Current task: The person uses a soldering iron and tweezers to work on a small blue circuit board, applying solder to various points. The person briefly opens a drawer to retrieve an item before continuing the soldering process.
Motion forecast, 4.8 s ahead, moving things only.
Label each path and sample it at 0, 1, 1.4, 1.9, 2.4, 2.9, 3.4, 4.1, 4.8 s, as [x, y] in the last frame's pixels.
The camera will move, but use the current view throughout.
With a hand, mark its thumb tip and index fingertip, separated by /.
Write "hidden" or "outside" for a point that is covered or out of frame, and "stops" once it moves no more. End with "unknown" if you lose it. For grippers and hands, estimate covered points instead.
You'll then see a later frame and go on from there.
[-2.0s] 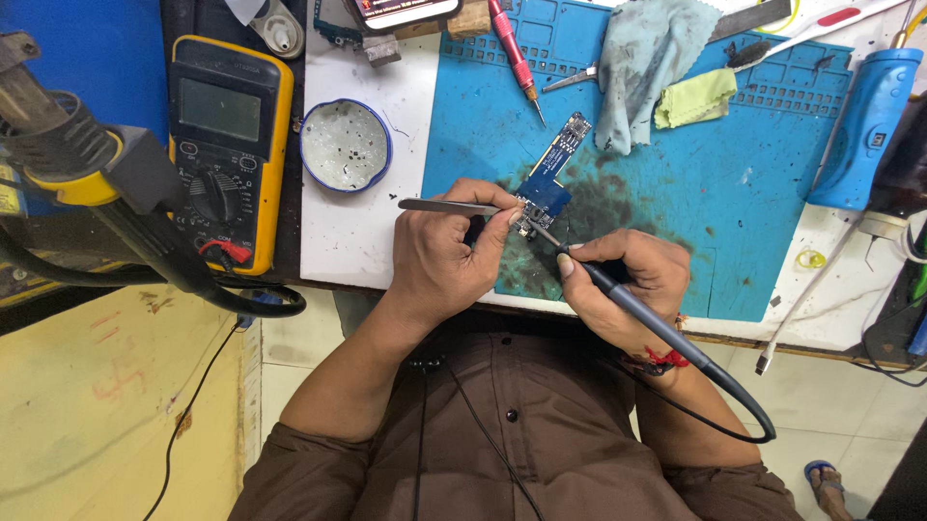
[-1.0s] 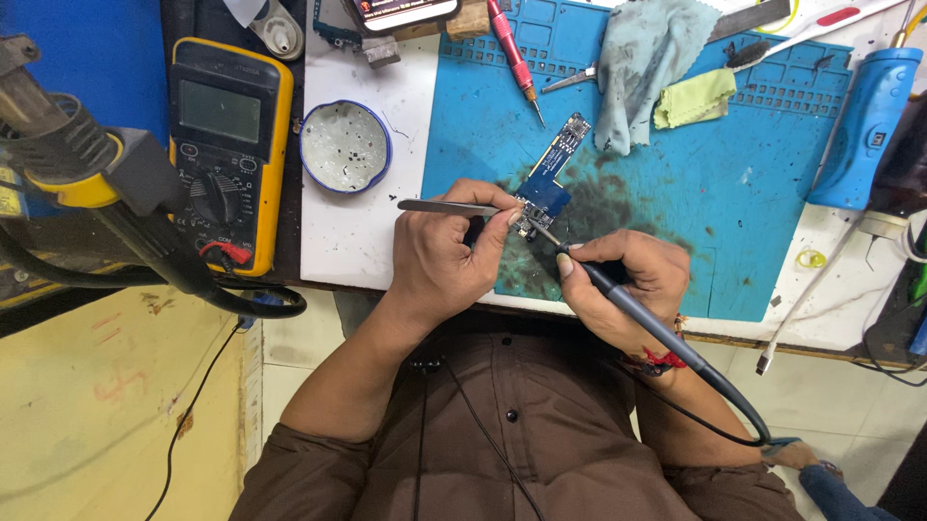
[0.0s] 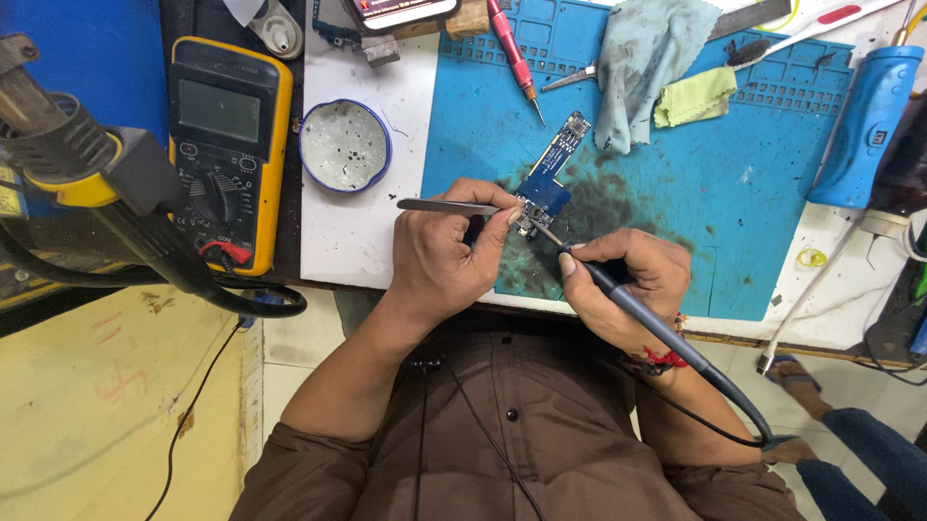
grey soldering iron: [630, 304] [632, 304] [630, 304] [630, 306] [632, 306] [629, 306] [643, 305] [669, 305] [565, 247]
metal tweezers: [458, 207] [458, 207] [457, 207] [457, 208] [457, 207] [457, 207] [457, 206] [428, 184] [397, 182]
left hand: [514, 208]/[507, 202] [516, 208]/[508, 202] [513, 208]/[506, 202] [515, 210]/[505, 203] [517, 209]/[507, 202] [516, 208]/[508, 202] [516, 208]/[508, 202] [494, 180]/[484, 168] [449, 170]/[437, 155]
right hand: [570, 256]/[582, 253] [571, 256]/[583, 253] [569, 255]/[581, 252] [570, 259]/[581, 255] [571, 257]/[581, 255] [569, 256]/[580, 252] [585, 256]/[596, 256] [623, 243]/[633, 241] [541, 228]/[549, 175]

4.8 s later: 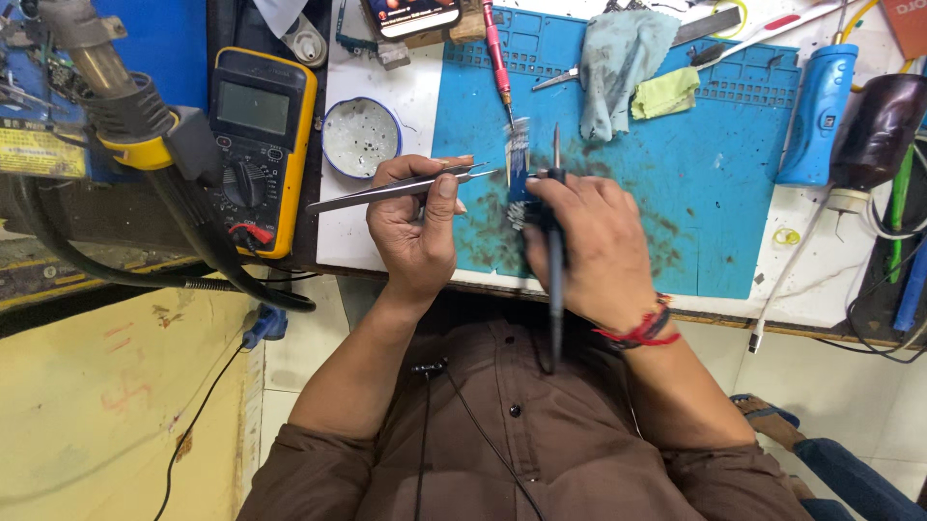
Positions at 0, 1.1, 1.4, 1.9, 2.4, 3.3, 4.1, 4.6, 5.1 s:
grey soldering iron: [556, 246] [633, 286] [620, 293] stops
metal tweezers: [403, 190] [450, 204] [460, 213] stops
left hand: [450, 179]/[438, 166] [505, 203]/[501, 195] [510, 209]/[509, 197] [514, 217]/[510, 207] stops
right hand: [534, 231]/[539, 181] [589, 237]/[600, 224] [566, 245]/[579, 239] stops

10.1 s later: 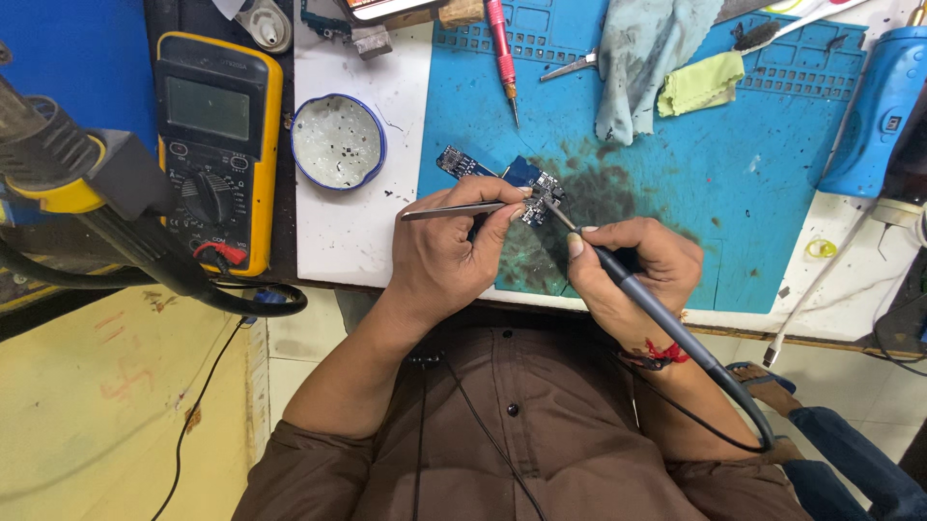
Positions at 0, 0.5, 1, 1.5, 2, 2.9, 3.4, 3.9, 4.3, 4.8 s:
grey soldering iron: [637, 291] [636, 290] [650, 284] [678, 292] [678, 296] [671, 314] [667, 289] [561, 225] [564, 231] [584, 229]
metal tweezers: [463, 208] [463, 208] [463, 205] [451, 179] [453, 162] [451, 169] [441, 173] [396, 171] [407, 180] [408, 169]
small blue circuit board: [514, 174] [514, 173] [513, 171] [517, 157] [522, 145] [524, 150] [522, 156] [510, 162] stops
left hand: [522, 205]/[515, 193] [521, 204]/[516, 192] [519, 202]/[515, 190] [512, 180]/[510, 169] [516, 168]/[510, 153] [513, 171]/[508, 156] [497, 169]/[496, 153] [449, 159]/[442, 144] [468, 172]/[458, 155] [472, 161]/[464, 144]
right hand: [580, 238]/[593, 236] [576, 235]/[589, 231] [599, 228]/[615, 225] [627, 219]/[643, 221] [623, 240]/[634, 230] [621, 276]/[604, 253] [598, 243]/[599, 215] [556, 217]/[529, 161] [525, 216]/[539, 176] [539, 198]/[563, 164]

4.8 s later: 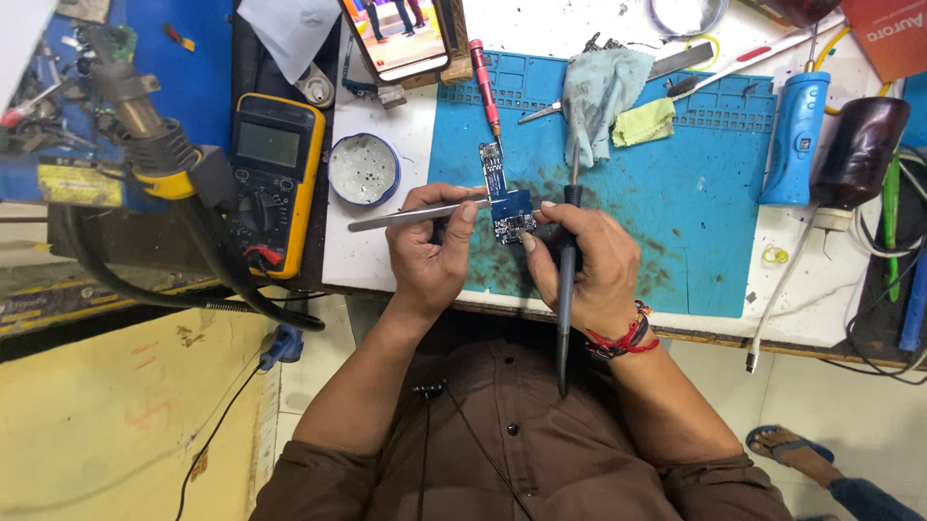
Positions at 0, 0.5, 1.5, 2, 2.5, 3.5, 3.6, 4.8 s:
grey soldering iron: [568, 260] [548, 256] [570, 268] [618, 277] [558, 292] [619, 323] stops
metal tweezers: [420, 214] [449, 237] [572, 234] [639, 233] [494, 243] [451, 236] stops
stack of white papers: [14, 43] [14, 43] [77, 23] [555, 94] [603, 105] stops
left hand: [472, 207]/[466, 194] [498, 226]/[497, 198] [263, 114]/[250, 87] [521, 80]/[514, 61] [525, 273]/[522, 228] [496, 232]/[485, 227] stops
right hand: [529, 237]/[545, 206] [512, 235]/[528, 208] [547, 230]/[555, 219] [586, 235]/[610, 228] [535, 257]/[539, 242] [569, 277]/[581, 276] stops

